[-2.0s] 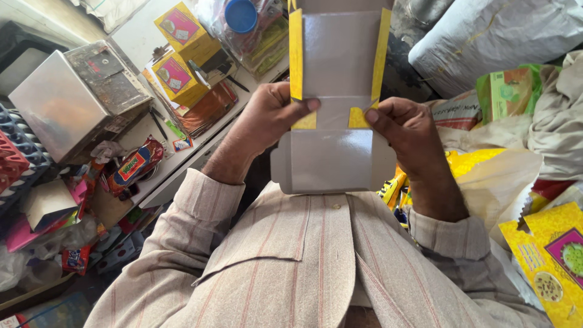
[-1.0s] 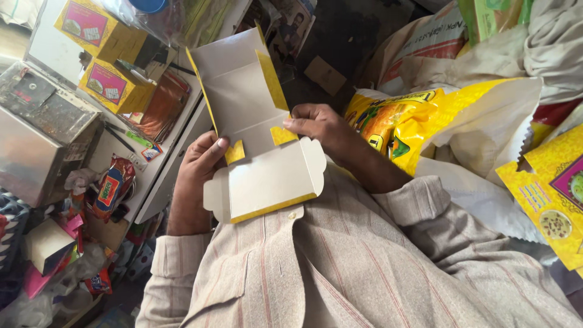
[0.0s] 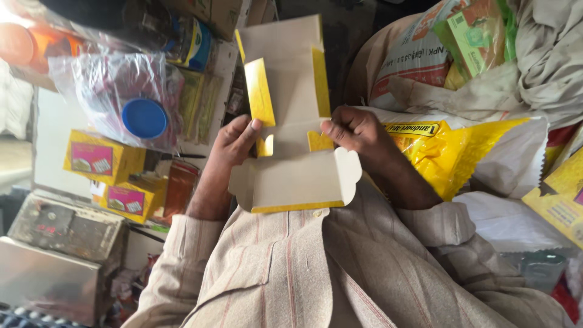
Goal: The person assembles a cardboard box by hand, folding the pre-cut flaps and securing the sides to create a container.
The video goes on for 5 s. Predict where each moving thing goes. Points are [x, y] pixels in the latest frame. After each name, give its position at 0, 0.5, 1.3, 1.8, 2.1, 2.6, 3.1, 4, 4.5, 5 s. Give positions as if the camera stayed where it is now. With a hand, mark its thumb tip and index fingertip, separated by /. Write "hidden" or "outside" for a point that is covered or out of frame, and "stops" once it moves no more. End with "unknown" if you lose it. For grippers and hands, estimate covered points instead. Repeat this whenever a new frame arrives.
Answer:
yellow cardboard box blank with grey inside: [291, 118] [337, 64] [388, 14] [415, 1] [434, 18] [357, 18] [305, 49] [122, 239] outside [84, 246]
left hand: [257, 121]/[260, 135] [281, 55]/[322, 73] [327, 32]/[341, 49] [364, 24]/[361, 51] [374, 50]/[377, 69] [319, 74]/[326, 81] [305, 156]/[279, 93] [141, 323]/[123, 261] outside [67, 261]/[78, 249]
right hand: [323, 126]/[336, 139] [373, 60]/[374, 86] [403, 81]/[390, 108] [420, 99]/[391, 109] [437, 87]/[411, 105] [383, 93]/[364, 99] [345, 103]/[335, 107] [187, 237]/[188, 229] [78, 305]/[97, 295] [110, 213]/[127, 213]

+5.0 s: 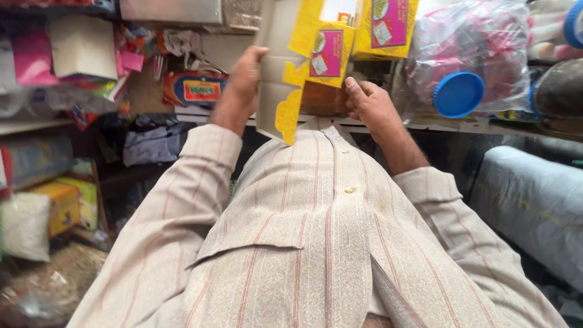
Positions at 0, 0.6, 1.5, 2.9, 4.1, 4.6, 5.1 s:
yellow cardboard box blank with grey inside: [287, 59] [328, 46] [300, 49] [518, 306] outside outside outside
left hand: [259, 45]/[278, 51] [310, 44]/[315, 48] [278, 88]/[277, 63] [469, 300]/[490, 281] outside outside outside
right hand: [348, 80]/[343, 91] [356, 59]/[364, 52] [311, 83]/[311, 80] outside/[459, 295] outside outside outside

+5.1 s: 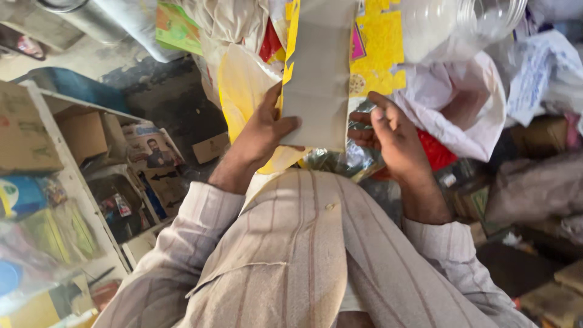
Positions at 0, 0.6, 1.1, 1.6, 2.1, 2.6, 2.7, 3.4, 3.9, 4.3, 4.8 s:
yellow cardboard box blank with grey inside: [317, 66] [336, 79] [339, 80] [340, 89] [349, 108] [350, 119] [349, 119] [344, 121] [345, 122] stops
left hand: [297, 122]/[289, 83] [297, 113]/[305, 75] [304, 110]/[295, 70] [319, 79]/[328, 68] [336, 93]/[340, 86] [342, 102]/[343, 94] [342, 103]/[341, 95] [336, 105]/[346, 88] [341, 102]/[348, 86] [339, 105]/[350, 82] [342, 106]/[350, 87]
right hand: [379, 109]/[371, 97] [417, 22]/[400, 23] [401, 45]/[406, 33] [390, 62]/[396, 48] [376, 67]/[380, 51] [377, 75]/[377, 61] [377, 77]/[373, 67] [374, 78]/[370, 72] [371, 85]/[369, 80] [374, 77]/[371, 72] [372, 79]/[364, 75]

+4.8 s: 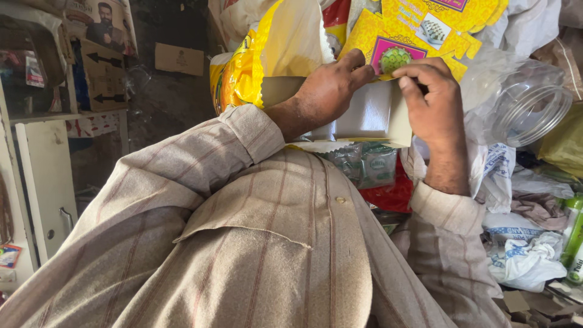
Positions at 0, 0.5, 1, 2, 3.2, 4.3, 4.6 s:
yellow cardboard box blank with grey inside: [348, 113] [352, 114] [349, 113] [319, 43] [309, 48] [297, 22] [302, 3]
left hand: [346, 89]/[369, 75] [352, 88]/[375, 76] [357, 78]/[363, 69] [344, 83]/[345, 73] [343, 91]/[340, 86] [327, 78]/[326, 70] [323, 80]/[326, 74]
right hand: [402, 81]/[399, 72] [394, 83]/[392, 72] [386, 82]/[385, 60] [394, 84]/[394, 75] [367, 87]/[372, 82] [346, 80]/[350, 79] [334, 75]/[338, 64]

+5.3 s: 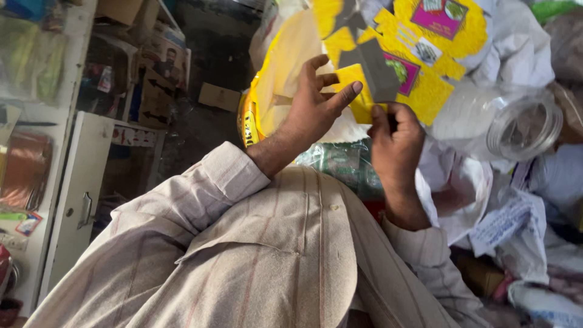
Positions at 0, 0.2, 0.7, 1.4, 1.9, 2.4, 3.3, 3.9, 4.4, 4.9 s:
yellow cardboard box blank with grey inside: [360, 55] [332, 50] [340, 46] [357, 46] [361, 47] [344, 36] [369, 40] [368, 36] [356, 26] [364, 27]
left hand: [353, 90]/[325, 62] [346, 79]/[325, 54] [333, 84]/[322, 51] [337, 91]/[323, 45] [339, 87]/[329, 37] [333, 81]/[326, 48] [337, 83]/[333, 37] [339, 84]/[330, 35] [328, 83]/[314, 36] [339, 83]/[332, 31]
right hand: [378, 109]/[379, 113] [353, 103]/[354, 106] [346, 96]/[349, 101] [351, 91]/[353, 94] [348, 86]/[353, 90] [347, 101]/[355, 100] [349, 87]/[356, 94] [345, 86]/[353, 92] [344, 90]/[349, 76] [343, 87]/[349, 91]

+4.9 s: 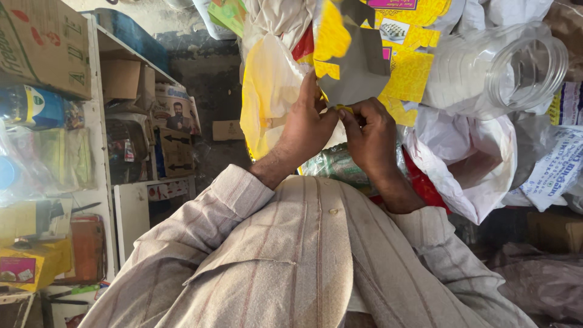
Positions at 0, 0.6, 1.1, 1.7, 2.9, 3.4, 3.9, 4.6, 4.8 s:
yellow cardboard box blank with grey inside: [351, 55] [350, 59] [351, 58] [355, 55] [346, 54] [332, 53] [335, 62] [352, 90] [369, 102]
left hand: [336, 109]/[321, 64] [334, 102]/[326, 66] [341, 95]/[330, 65] [342, 94]/[320, 63] [336, 86]/[328, 70] [334, 92]/[318, 73] [325, 94]/[325, 80] [321, 104]/[331, 99] [329, 114]/[340, 109]
right hand: [341, 112]/[348, 115] [340, 110]/[352, 117] [352, 109]/[355, 116] [351, 102]/[359, 111] [353, 107]/[355, 104] [357, 112]/[356, 100] [398, 99]/[387, 100] [403, 94]/[397, 83] [430, 83]/[410, 69]

